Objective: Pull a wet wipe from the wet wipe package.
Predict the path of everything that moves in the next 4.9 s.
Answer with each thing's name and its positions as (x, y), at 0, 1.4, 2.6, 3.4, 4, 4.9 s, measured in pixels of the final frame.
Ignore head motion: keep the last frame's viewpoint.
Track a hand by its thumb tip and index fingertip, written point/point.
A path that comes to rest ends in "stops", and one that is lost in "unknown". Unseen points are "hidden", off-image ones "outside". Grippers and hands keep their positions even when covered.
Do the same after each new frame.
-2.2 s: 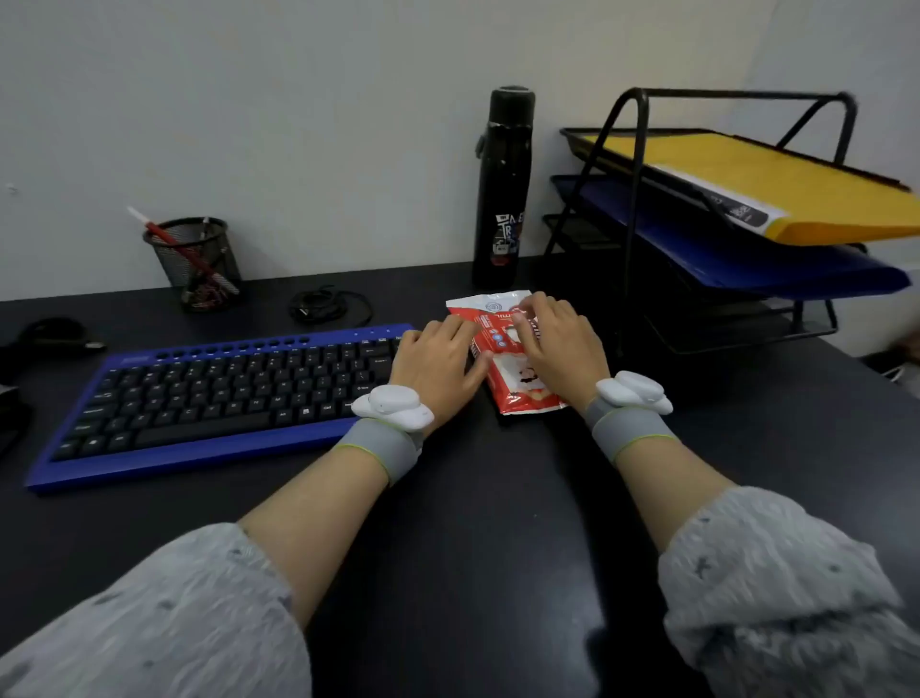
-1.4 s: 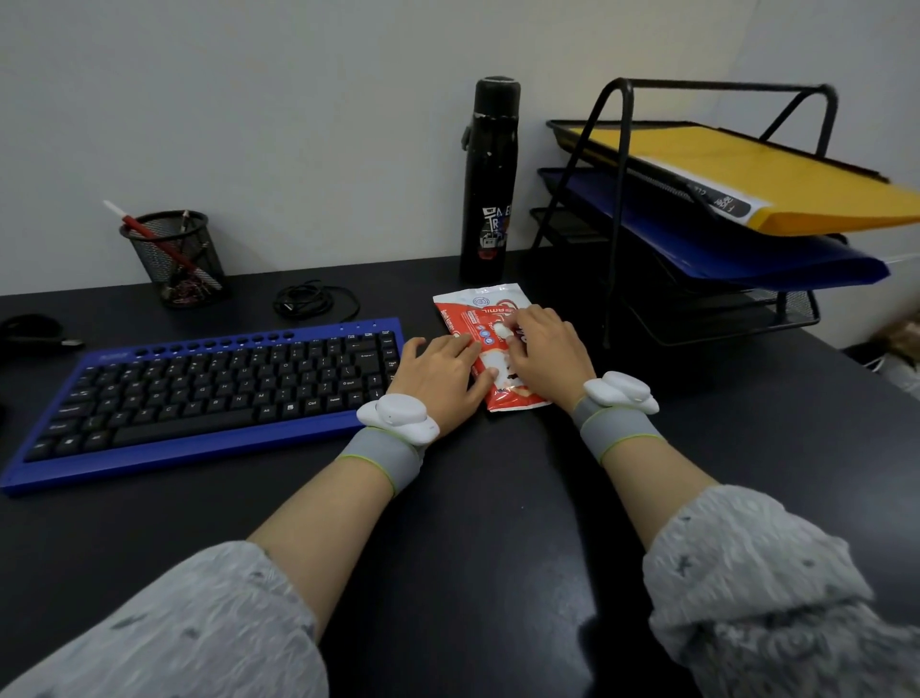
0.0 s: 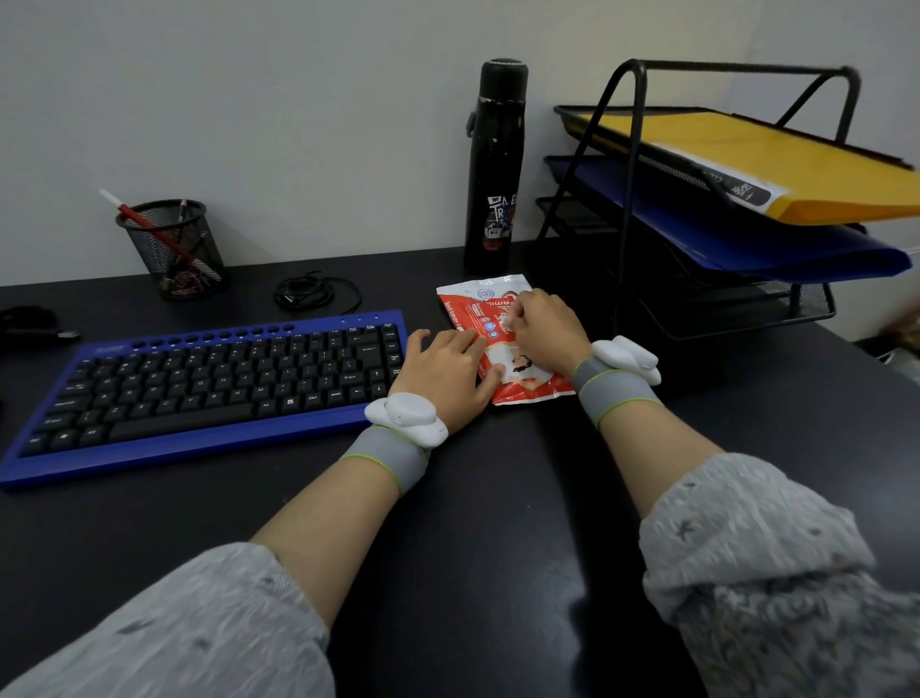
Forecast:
white wet wipe: hidden (510, 314) (514, 307) (516, 301) (517, 281) (536, 256)
left hand: (498, 364)/(479, 338) (513, 364)/(489, 323) (522, 378)/(497, 324) stops
right hand: (515, 314)/(516, 318) (510, 302)/(518, 303) (519, 291)/(520, 301) (532, 273)/(531, 286) (543, 256)/(543, 268) (563, 233)/(562, 241)

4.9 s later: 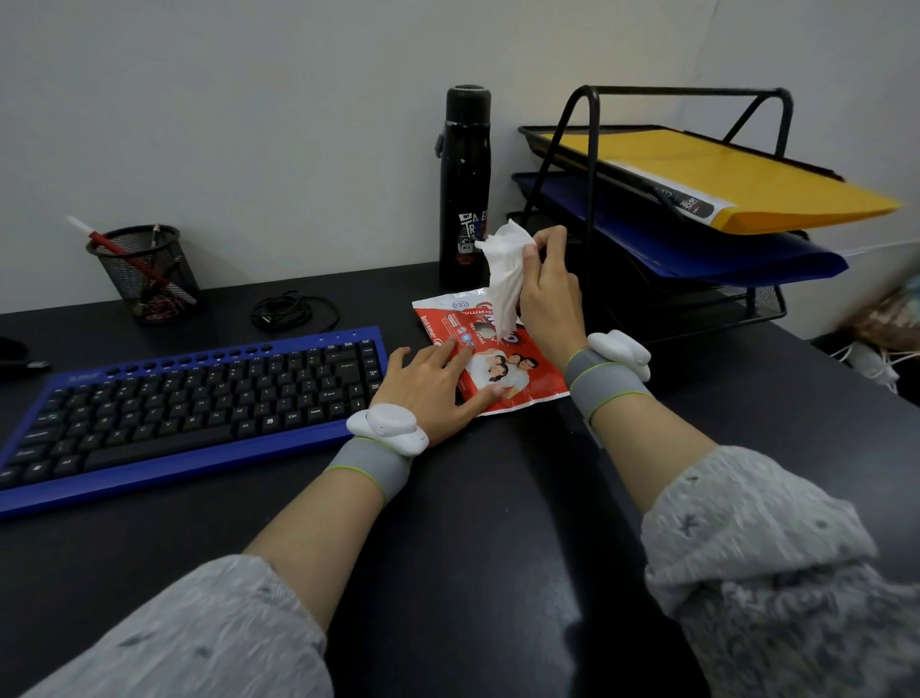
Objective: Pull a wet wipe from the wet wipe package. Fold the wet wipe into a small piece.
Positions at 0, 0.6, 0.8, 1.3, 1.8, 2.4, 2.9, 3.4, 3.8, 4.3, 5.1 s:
white wet wipe: (505, 271) (497, 290) (490, 292) (391, 285) (274, 312) (215, 342) (221, 302) (189, 273) (173, 277) (177, 300) (195, 324)
left hand: (497, 387)/(469, 337) (490, 381)/(463, 353) (470, 368)/(448, 354) (331, 325)/(310, 315) (207, 350)/(188, 361) (157, 327)/(178, 362) (187, 269)/(198, 285) (156, 226)/(163, 240) (133, 221)/(136, 238) (103, 232)/(115, 249) (146, 254)/(163, 269)
right hand: (529, 247)/(529, 255) (520, 262)/(521, 270) (514, 262)/(514, 269) (413, 248)/(416, 254) (286, 267)/(298, 274) (219, 292)/(234, 298) (222, 250)/(238, 258) (212, 246)/(243, 247) (210, 255)/(237, 262) (239, 257)/(231, 268) (208, 273)/(228, 281)

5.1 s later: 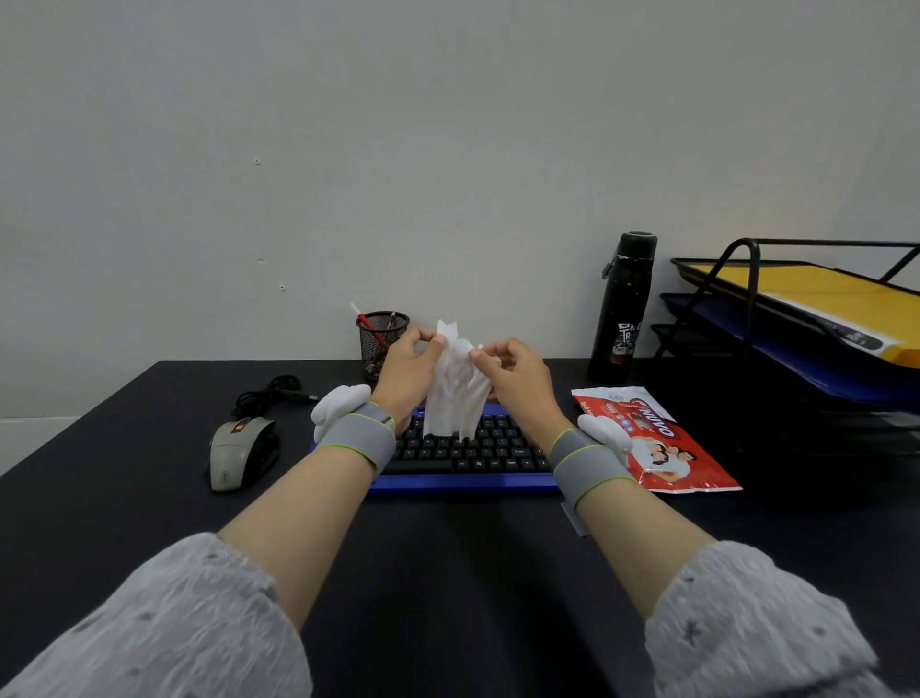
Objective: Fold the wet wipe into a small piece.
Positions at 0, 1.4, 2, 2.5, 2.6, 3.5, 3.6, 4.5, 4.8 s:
white wet wipe: (456, 383) (454, 391) (449, 399) (442, 395) (441, 395) (443, 389) (444, 391) (452, 349) (449, 345)
left hand: (441, 335)/(446, 345) (450, 340)/(448, 352) (446, 326)/(445, 346) (430, 315)/(431, 337) (426, 317)/(428, 338) (402, 319)/(406, 330) (398, 327)/(401, 338) (410, 308)/(409, 292) (405, 300)/(408, 285)
right hand: (473, 351)/(478, 357) (492, 320)/(488, 330) (472, 336)/(489, 336) (474, 360)/(482, 367) (483, 354)/(490, 362) (484, 383)/(502, 353) (486, 380)/(502, 350) (499, 316)/(496, 305) (500, 311)/(495, 301)

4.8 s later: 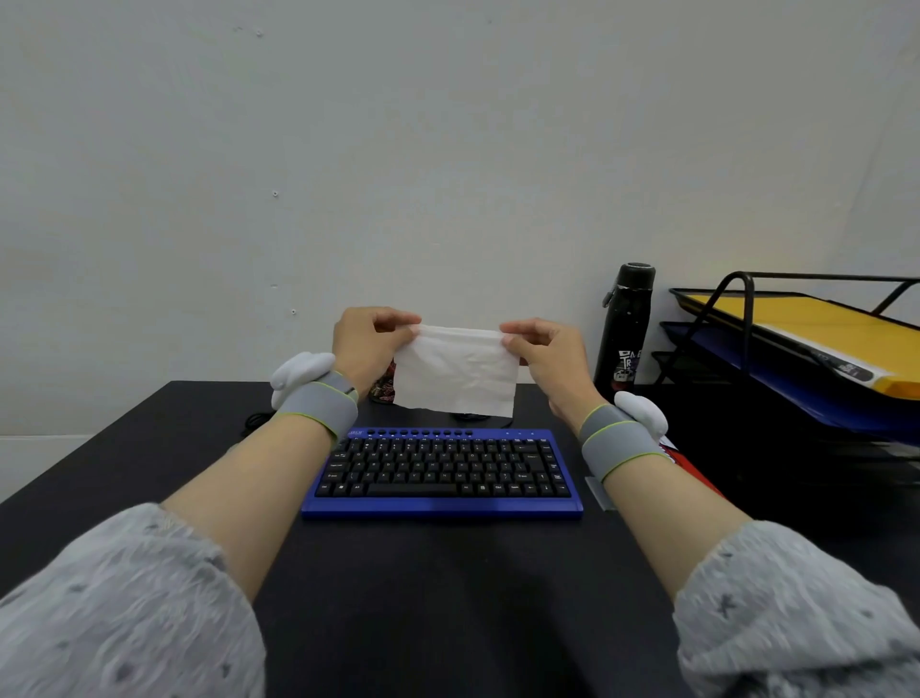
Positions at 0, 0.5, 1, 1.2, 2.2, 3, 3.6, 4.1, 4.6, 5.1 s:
white wet wipe: (456, 371) (455, 381) (456, 371) (459, 363) (459, 369) (453, 393) (449, 392) (450, 365) (442, 379) (455, 379)
left hand: (415, 328)/(417, 313) (411, 338)/(414, 337) (411, 331)/(413, 333) (410, 322)/(411, 326) (403, 323)/(401, 330) (449, 360)/(436, 365) (447, 360)/(428, 364) (435, 336)/(418, 346) (425, 349)/(403, 355) (439, 357)/(430, 322)
right hand: (504, 339)/(500, 330) (501, 346)/(495, 343) (506, 331)/(504, 337) (510, 321)/(508, 328) (514, 322)/(512, 330) (494, 326)/(493, 330) (483, 336)/(495, 339) (462, 359)/(482, 357) (461, 375)/(507, 339) (476, 371)/(477, 342)

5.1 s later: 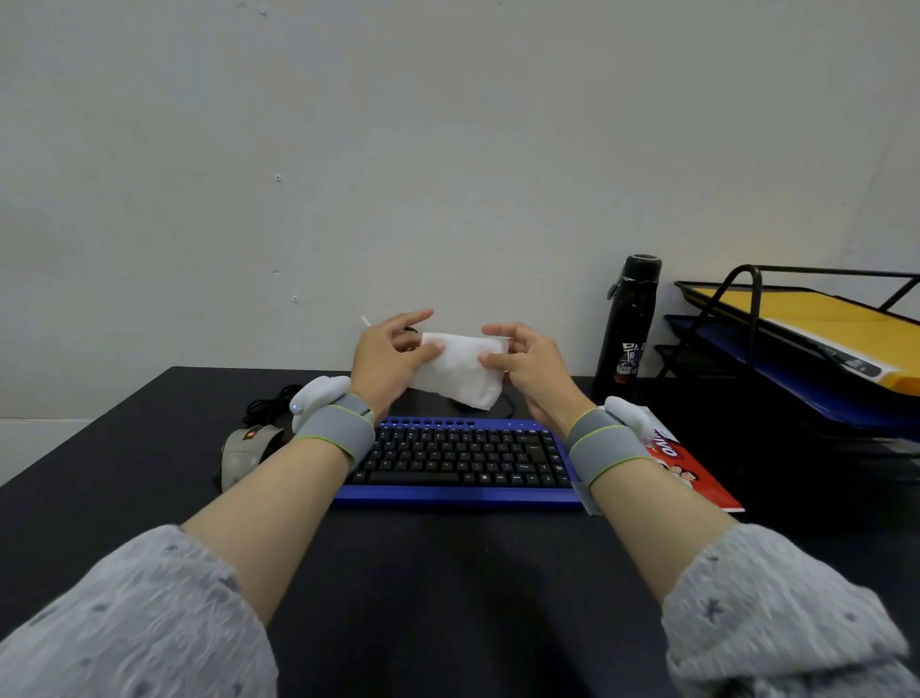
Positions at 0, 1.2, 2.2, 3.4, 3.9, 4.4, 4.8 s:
white wet wipe: (459, 368) (469, 357) (469, 347) (455, 357) (452, 354) (458, 351) (450, 353)
left hand: (443, 345)/(434, 310) (441, 323)/(445, 301) (449, 340)/(445, 312) (431, 336)/(430, 307) (425, 332)/(422, 299) (437, 334)/(412, 310) (428, 336)/(419, 333)
right hand: (480, 360)/(481, 332) (489, 337)/(487, 307) (485, 332)/(483, 312) (478, 346)/(473, 331) (479, 343)/(483, 342) (481, 325)/(487, 329) (472, 338)/(477, 327)

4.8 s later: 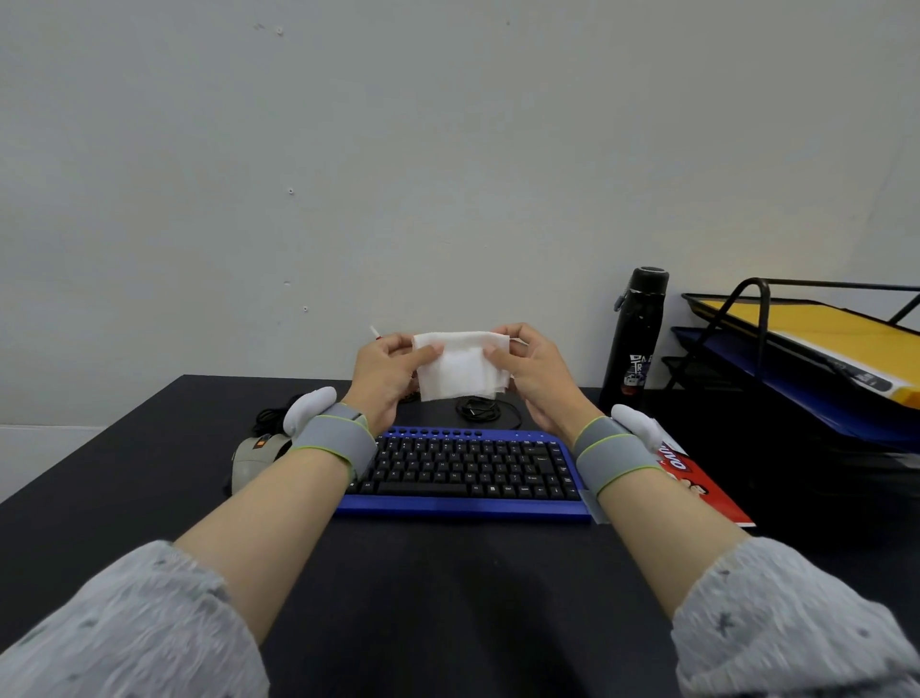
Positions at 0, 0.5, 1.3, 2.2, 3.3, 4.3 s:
left hand: (439, 347)/(430, 344) (452, 334)/(444, 341) (429, 333)/(418, 355) (457, 354)/(459, 371) (454, 355)/(460, 353) (441, 353)/(446, 355)
right hand: (484, 350)/(489, 339) (464, 353)/(465, 367) (474, 365)/(473, 353) (478, 361)/(482, 352) (483, 354)/(480, 342) (441, 403)/(443, 368)

